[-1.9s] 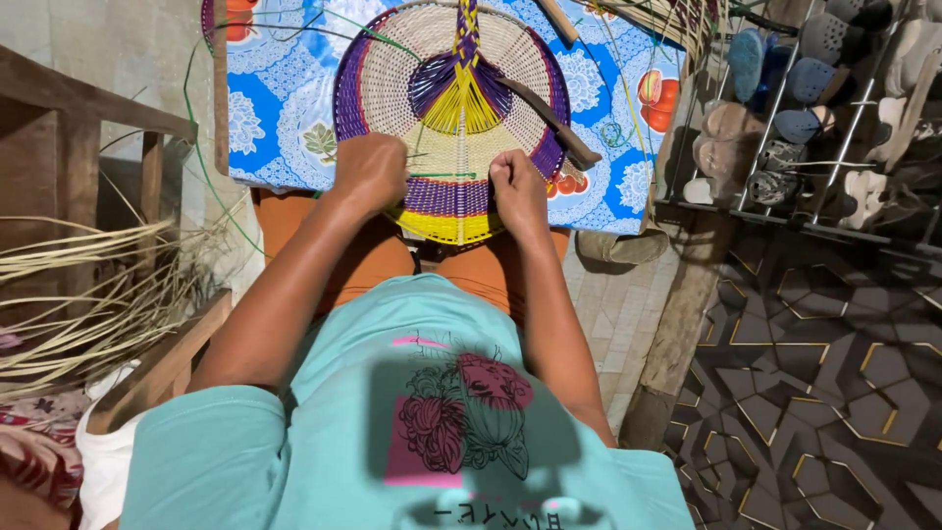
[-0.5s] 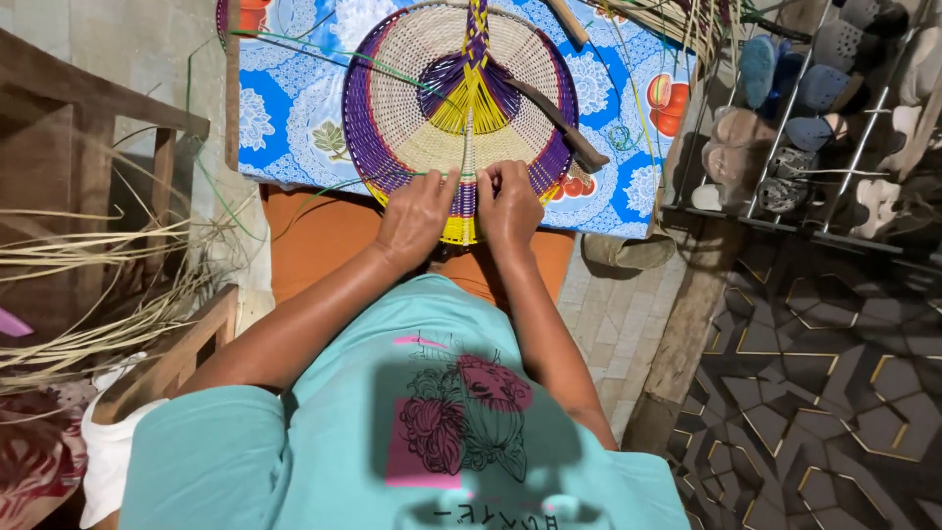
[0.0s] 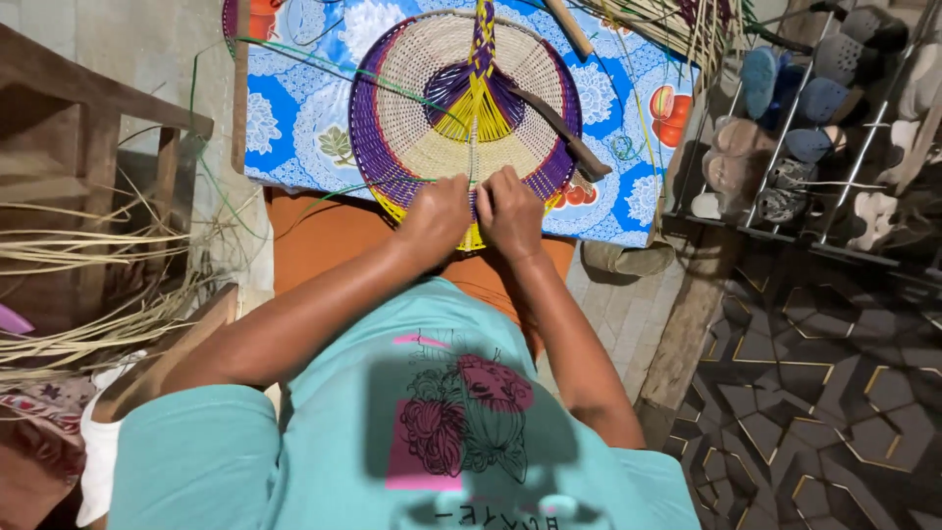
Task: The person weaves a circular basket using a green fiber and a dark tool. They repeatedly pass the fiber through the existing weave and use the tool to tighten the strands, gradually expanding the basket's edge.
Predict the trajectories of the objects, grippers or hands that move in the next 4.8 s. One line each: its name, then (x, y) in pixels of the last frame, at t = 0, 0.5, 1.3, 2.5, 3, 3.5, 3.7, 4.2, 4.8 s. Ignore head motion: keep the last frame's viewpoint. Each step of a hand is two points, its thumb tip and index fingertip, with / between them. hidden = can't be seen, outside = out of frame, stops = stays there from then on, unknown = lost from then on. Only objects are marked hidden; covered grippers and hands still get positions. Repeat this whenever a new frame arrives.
long green fiber strand: (427, 103) (459, 147) (396, 60) (388, 59) (392, 60) (393, 62) (390, 61) (401, 63) (413, 151)
left hand: (457, 206)/(459, 197) (447, 204)/(451, 219) (410, 193)/(392, 181) (364, 151)/(358, 152) stops
right hand: (479, 187)/(487, 194) (470, 212)/(472, 209) (503, 243)/(493, 263) outside/(527, 513) unknown

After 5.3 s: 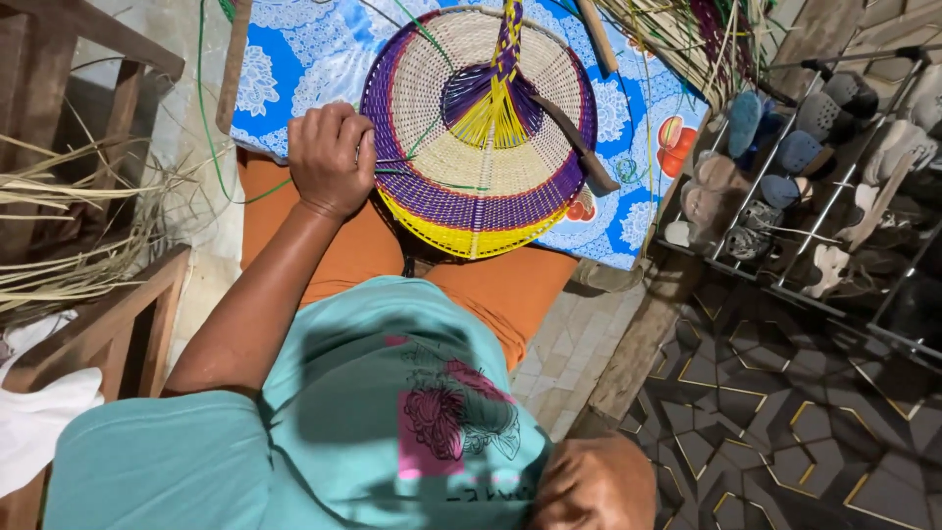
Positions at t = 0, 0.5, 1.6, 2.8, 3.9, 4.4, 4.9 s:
long green fiber strand: (424, 138) (421, 138) (421, 178) (530, 254) (534, 231) (530, 193) (528, 193)
left hand: (368, 128)/(365, 133) (368, 127)/(364, 133) (408, 114)/(406, 125) (428, 257)/(426, 254) (439, 235)/(428, 233) (441, 237)/(424, 231) (434, 231)/(421, 226)
right hand: outside/(537, 528) outside/(537, 525) outside (622, 250)/(634, 249) (548, 220)/(554, 226) (537, 194)/(549, 208) (533, 196)/(546, 209)

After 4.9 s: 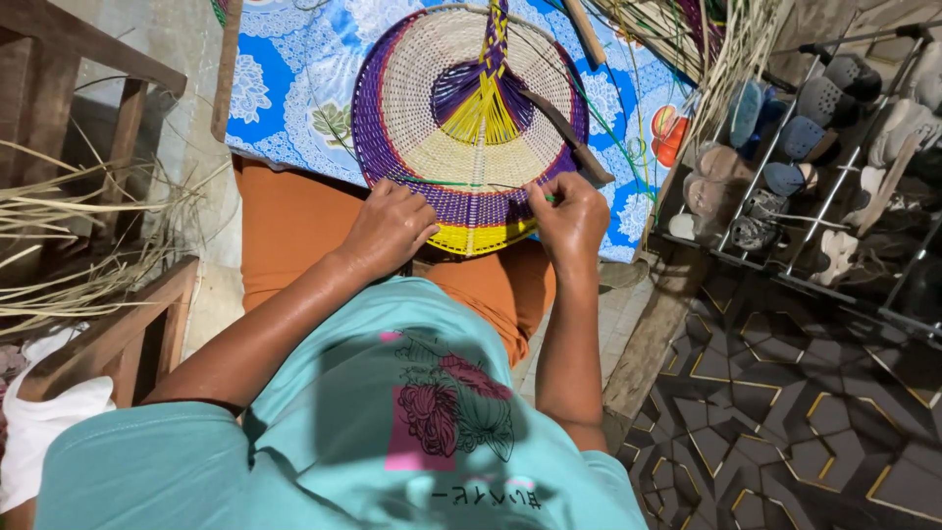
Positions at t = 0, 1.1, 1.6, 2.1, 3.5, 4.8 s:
long green fiber strand: (525, 188) (519, 190) (518, 189) (518, 189) (517, 194) (557, 160)
left hand: (435, 231)/(422, 226) (437, 211)/(459, 187) (435, 211)/(459, 188) (436, 210)/(460, 186) (438, 207)/(460, 189) (447, 205)/(456, 194)
right hand: (531, 191)/(545, 204) (531, 192)/(541, 208) (527, 192)/(541, 208) (526, 192)/(539, 207) (526, 200)/(537, 216) (481, 224)/(484, 224)

